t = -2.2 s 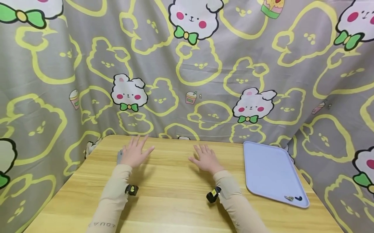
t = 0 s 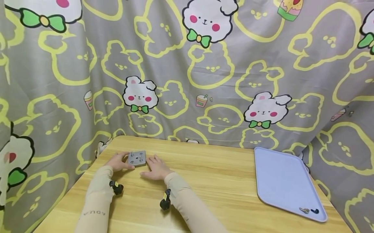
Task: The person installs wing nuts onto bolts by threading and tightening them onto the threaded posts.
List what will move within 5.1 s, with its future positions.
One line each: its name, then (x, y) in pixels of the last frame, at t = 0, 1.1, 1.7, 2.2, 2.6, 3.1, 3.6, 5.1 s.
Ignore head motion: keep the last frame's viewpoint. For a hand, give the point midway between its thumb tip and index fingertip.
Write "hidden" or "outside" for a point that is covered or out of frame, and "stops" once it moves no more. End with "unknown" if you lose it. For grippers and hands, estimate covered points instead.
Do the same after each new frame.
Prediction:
gray metal block with threaded posts: (137, 159) (161, 167) (178, 171) (194, 177) (207, 181) (214, 185) stops
left hand: (130, 161) (156, 169) (171, 172) (188, 177) (200, 182) (207, 186) stops
right hand: (142, 167) (168, 168) (184, 171) (201, 177) (214, 183) (222, 187) (222, 187) (299, 196)

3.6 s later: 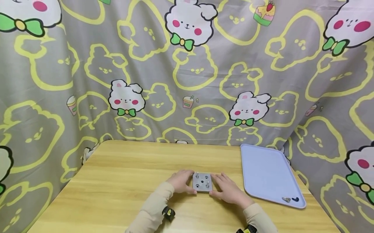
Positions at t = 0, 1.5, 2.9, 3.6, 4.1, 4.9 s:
silver wing nut: (286, 199) (286, 199) (277, 191) (249, 174) (229, 168) (212, 172)
left hand: (196, 183) (196, 183) (196, 183) (197, 183) (196, 184) (204, 172)
right hand: (211, 184) (281, 187) (281, 194) (251, 177) (229, 171) (212, 174)

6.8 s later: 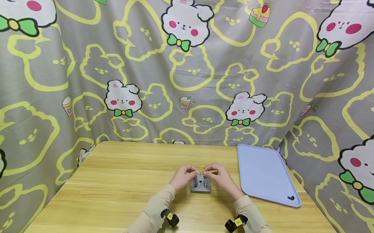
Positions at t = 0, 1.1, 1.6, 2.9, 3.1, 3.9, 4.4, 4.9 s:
silver wing nut: (202, 173) (204, 170) (205, 168) (207, 175) (206, 179) stops
left hand: (199, 173) (196, 169) (195, 177) (195, 183) stops
right hand: (204, 173) (207, 170) (208, 169) (210, 176) (209, 179) (209, 182) stops

